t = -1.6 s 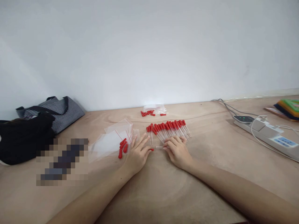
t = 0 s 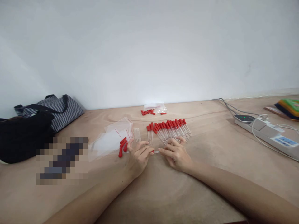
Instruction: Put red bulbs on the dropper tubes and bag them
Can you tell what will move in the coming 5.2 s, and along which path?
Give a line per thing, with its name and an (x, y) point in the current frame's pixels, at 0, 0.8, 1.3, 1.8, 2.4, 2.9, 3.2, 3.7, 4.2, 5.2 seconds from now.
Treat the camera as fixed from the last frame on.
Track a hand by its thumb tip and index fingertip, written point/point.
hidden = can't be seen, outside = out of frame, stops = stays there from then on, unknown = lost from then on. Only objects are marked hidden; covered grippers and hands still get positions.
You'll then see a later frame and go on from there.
red rubber bulb: (153, 151) (153, 153) (148, 148) (155, 135) hidden hidden hidden hidden hidden hidden
clear dropper tube: (157, 151) (157, 152) (155, 148) (157, 140) hidden hidden hidden hidden hidden hidden
red rubber bulb: (125, 147) (125, 147) hidden hidden (125, 146) (127, 146) (130, 146) (151, 154) (154, 151) (152, 148)
clear dropper tube: hidden hidden hidden hidden hidden hidden (138, 136) (152, 128) (159, 147) (158, 148)
left hand: (153, 151)/(155, 152) (154, 151)/(154, 155) (149, 147)/(148, 149) (141, 147)/(134, 134) (134, 149)/(128, 140) (128, 146)/(124, 148) (130, 147)/(129, 148) (150, 154)/(150, 155) (152, 151)/(155, 151) (152, 149)/(155, 148)
right hand: (166, 153)/(158, 151) (160, 152)/(157, 154) (158, 149)/(157, 149) (157, 139)/(159, 143) (148, 133)/(151, 134) (139, 133)/(141, 132) (137, 134)/(140, 132) (155, 132)/(156, 132) (168, 147)/(164, 148) (167, 149)/(162, 149)

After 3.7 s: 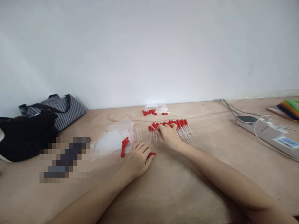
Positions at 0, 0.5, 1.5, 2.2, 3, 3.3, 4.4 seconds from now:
red rubber bulb: (153, 154) (155, 151) (154, 148) (155, 151) (155, 152) (151, 148) (161, 136)
clear dropper tube: (154, 128) (161, 147) (160, 148) (159, 150) (158, 151) (158, 148) (164, 140)
left hand: (152, 154)/(152, 155) (154, 151)/(156, 151) (153, 149)/(156, 148) (155, 150)/(156, 152) (155, 150)/(156, 152) (153, 151)/(152, 140) (142, 144)/(140, 135)
right hand: (156, 132)/(157, 132) (170, 147)/(166, 148) (169, 149)/(164, 149) (169, 150)/(163, 151) (161, 151)/(158, 154) (163, 147)/(160, 149) (163, 138)/(162, 139)

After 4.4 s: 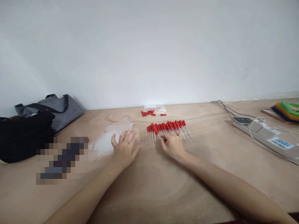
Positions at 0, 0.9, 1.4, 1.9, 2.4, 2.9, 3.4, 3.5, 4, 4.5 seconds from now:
red rubber bulb: hidden (124, 140) (125, 141) (150, 150) (155, 153) (153, 150) (153, 150) (154, 151) (154, 154) (153, 155)
clear dropper tube: hidden hidden (139, 135) (161, 143) (160, 150) (158, 149) (158, 151) (158, 151) (157, 154) (156, 155)
left hand: (140, 144)/(139, 136) (126, 141)/(122, 141) (125, 141)/(122, 142) (147, 151)/(146, 151) (155, 154)/(157, 155) (153, 151)/(156, 151) (154, 151)/(156, 150) (154, 151)/(156, 151) (154, 153)/(157, 155) (154, 153)/(155, 157)
right hand: (161, 139)/(161, 140) (142, 134)/(144, 135) (139, 133)/(141, 132) (166, 145)/(163, 145) (169, 151)/(162, 150) (166, 152)/(160, 149) (166, 154)/(159, 151) (166, 154)/(159, 152) (168, 155)/(159, 154) (163, 154)/(157, 156)

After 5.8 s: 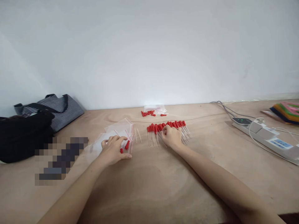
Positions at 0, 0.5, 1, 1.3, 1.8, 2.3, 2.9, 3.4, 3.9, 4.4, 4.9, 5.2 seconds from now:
red rubber bulb: (128, 145) (128, 143) (138, 146) (153, 155) (154, 152) (154, 150) (154, 153) (155, 154) (154, 156) (149, 151) (154, 127) (151, 127)
clear dropper tube: (139, 134) (139, 134) (151, 138) (161, 140) (161, 150) (161, 151) (159, 153) (158, 155) (157, 156) (155, 153) (154, 137) hidden
left hand: (130, 155)/(127, 141) (131, 144)/(126, 146) (139, 146)/(138, 147) (152, 154)/(152, 154) (153, 152)/(155, 153) (153, 150)/(155, 150) (155, 153)/(156, 154) (155, 154)/(156, 156) (155, 155)/(156, 158) (151, 150)/(150, 151) (132, 150)/(125, 146) (128, 149)/(124, 147)
right hand: (164, 131)/(164, 131) (143, 134)/(145, 134) (144, 128)/(145, 130) (165, 141)/(162, 140) (168, 152)/(168, 153) (168, 154)/(164, 152) (165, 155)/(160, 153) (162, 155)/(161, 157) (159, 155)/(160, 161) (157, 155)/(158, 157) (156, 133)/(157, 129) (152, 132)/(154, 130)

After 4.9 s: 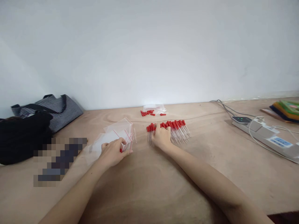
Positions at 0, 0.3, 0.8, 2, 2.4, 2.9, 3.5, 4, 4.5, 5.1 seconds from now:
red rubber bulb: (121, 150) (121, 149) hidden (141, 158) (141, 158) (141, 158) (141, 158) (138, 154) (153, 154) (152, 150)
clear dropper tube: (135, 135) (135, 135) (133, 135) (162, 157) (162, 157) (162, 156) (162, 156) (161, 153) (160, 153) (158, 150)
dropper with red bulb: hidden hidden hidden (148, 140) (140, 143) (140, 135) (143, 133) stops
dropper with red bulb: hidden hidden hidden (139, 135) (139, 135) (139, 130) (145, 132) stops
left hand: (131, 150)/(125, 146) (128, 149)/(123, 147) (121, 147)/(118, 147) (146, 144)/(144, 150) (141, 139)/(135, 147) (138, 129)/(134, 133) (140, 128)/(137, 133) (136, 156)/(133, 157) (150, 154)/(154, 153) (149, 151)/(153, 151)
right hand: (155, 132)/(156, 129) (151, 132)/(154, 130) (136, 135)/(137, 136) (167, 155)/(170, 155) (167, 155)/(169, 155) (167, 155)/(170, 155) (167, 155)/(169, 155) (167, 153)/(166, 152) (162, 154)/(161, 153) (164, 151)/(163, 153)

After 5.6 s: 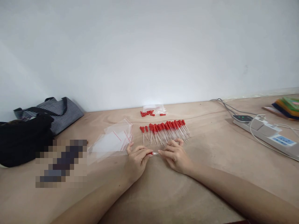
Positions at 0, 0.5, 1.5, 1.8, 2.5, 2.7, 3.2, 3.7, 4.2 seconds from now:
red rubber bulb: (150, 153) (152, 155) (151, 158) (149, 157) (149, 157) (148, 154) (139, 144) (145, 127) (145, 127)
clear dropper tube: (156, 153) (156, 154) (156, 157) (156, 156) (155, 156) (155, 154) (150, 150) (147, 138) (148, 138)
left hand: (150, 153)/(153, 154) (150, 156)/(153, 156) (154, 157)/(155, 159) (154, 157)/(154, 154) (152, 155)/(152, 157) (152, 154)/(153, 153) (145, 145)/(141, 142) (149, 129)/(148, 125) (148, 128)/(147, 126)
right hand: (164, 154)/(157, 154) (165, 155)/(159, 155) (159, 156)/(159, 161) (159, 154)/(159, 160) (159, 154)/(161, 161) (158, 153)/(159, 160) (156, 158)/(153, 156) (160, 160)/(157, 158) (160, 159)/(157, 160)

